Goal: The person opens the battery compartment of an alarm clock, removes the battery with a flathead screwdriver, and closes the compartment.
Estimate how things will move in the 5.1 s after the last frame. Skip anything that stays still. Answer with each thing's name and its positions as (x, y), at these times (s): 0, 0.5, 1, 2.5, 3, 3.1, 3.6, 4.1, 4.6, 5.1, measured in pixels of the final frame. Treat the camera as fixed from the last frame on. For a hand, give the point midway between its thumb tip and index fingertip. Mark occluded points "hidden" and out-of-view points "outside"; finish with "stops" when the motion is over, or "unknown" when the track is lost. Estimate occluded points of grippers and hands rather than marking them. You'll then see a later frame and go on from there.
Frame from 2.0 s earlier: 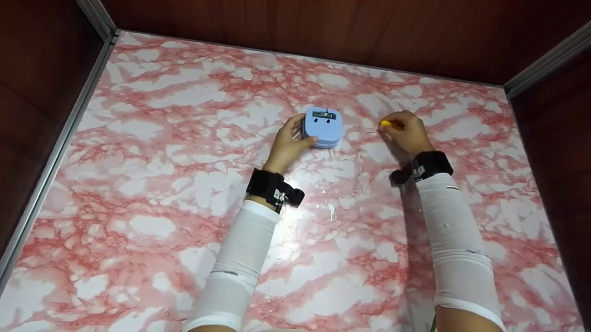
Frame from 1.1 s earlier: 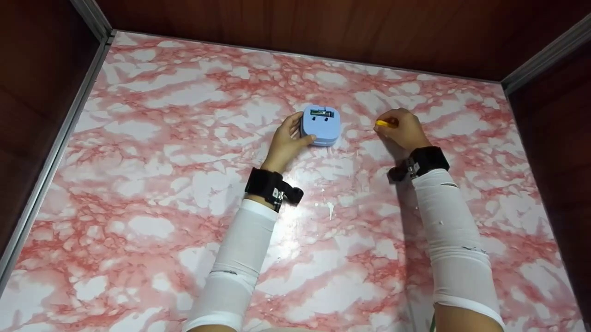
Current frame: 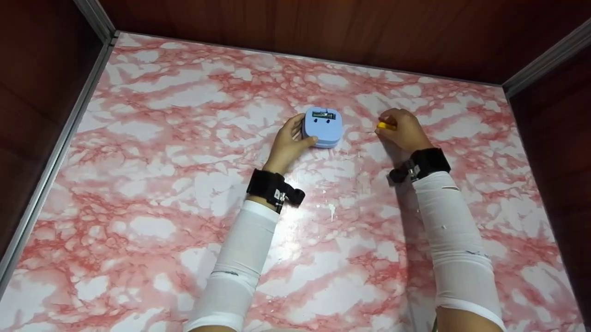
yellow-handled screwdriver: (393, 127) (398, 130) (404, 133) stops
small dark battery: (323, 115) (323, 115) (323, 115) (320, 122) (320, 126) (320, 126) (320, 127) (320, 127) (320, 128) hidden
left hand: (314, 124) (315, 124) (315, 123) (320, 129) (322, 133) stops
right hand: (383, 120) (367, 120) (335, 122) (335, 127) (336, 128) (337, 129) (337, 129) (339, 129) (333, 127) (327, 125)

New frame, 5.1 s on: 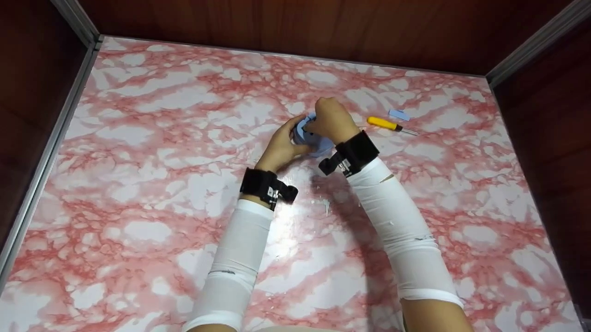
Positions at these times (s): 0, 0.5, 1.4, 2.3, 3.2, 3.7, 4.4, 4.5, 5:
small dark battery: hidden hidden hidden hidden hidden (322, 117) (334, 120) (337, 119) (353, 122)
right hand: (318, 121) (315, 119) (314, 121) (318, 120) (323, 119) (329, 121) (341, 123) (342, 123) (360, 125)

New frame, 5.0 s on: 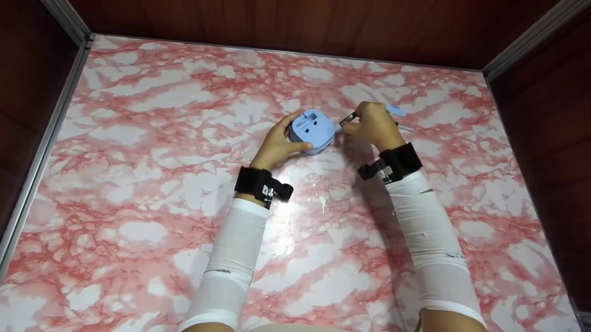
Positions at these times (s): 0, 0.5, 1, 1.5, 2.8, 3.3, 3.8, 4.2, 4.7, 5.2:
small dark battery: (348, 119) (373, 123) (399, 127) (422, 133) (430, 137) stops
right hand: (355, 121) (377, 125) (401, 130) (423, 136) (436, 145) (434, 147) stops

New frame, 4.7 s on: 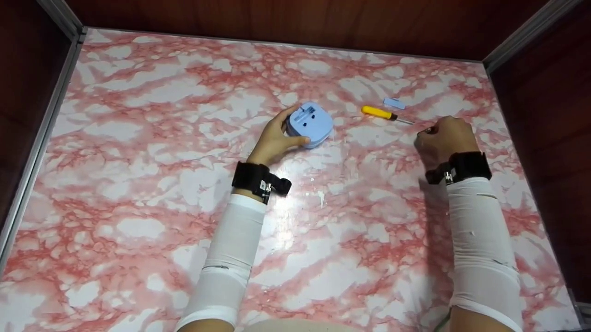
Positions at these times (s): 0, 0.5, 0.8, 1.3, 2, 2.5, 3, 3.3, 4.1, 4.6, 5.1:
right hand: (433, 139) (430, 137) (431, 137) (432, 135) (434, 120) (420, 109) (378, 104) (358, 105) (322, 119) stops

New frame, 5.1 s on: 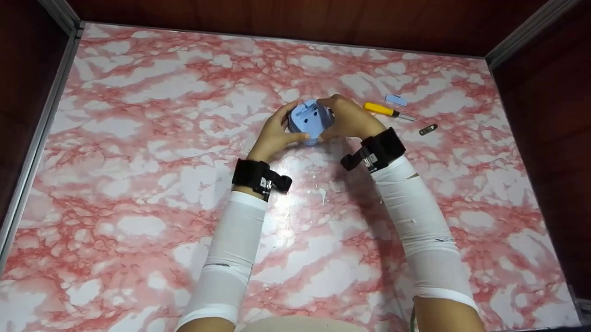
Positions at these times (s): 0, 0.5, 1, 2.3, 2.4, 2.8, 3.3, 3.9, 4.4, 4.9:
right hand: (322, 118) (322, 120) (320, 126) (322, 128) (323, 128) (328, 123) (353, 107) (388, 93) stops

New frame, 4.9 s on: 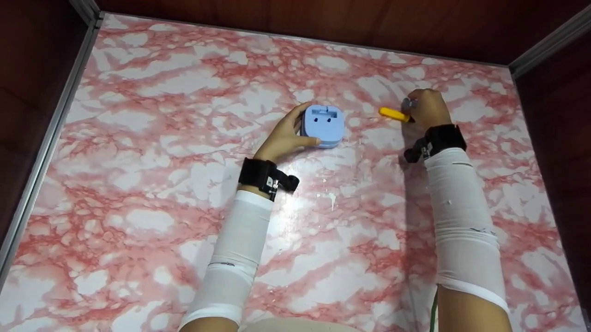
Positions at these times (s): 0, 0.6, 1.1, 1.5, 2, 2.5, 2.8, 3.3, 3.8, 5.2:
light blue battery cover: (408, 104) (408, 106) (409, 106) (409, 107) (411, 107) (399, 102) (388, 102) (374, 103) (356, 103) (322, 109)
right hand: (409, 100) (410, 105) (415, 102) (416, 101) (415, 103) (405, 98) (390, 99) (379, 103) (361, 97) (325, 102)

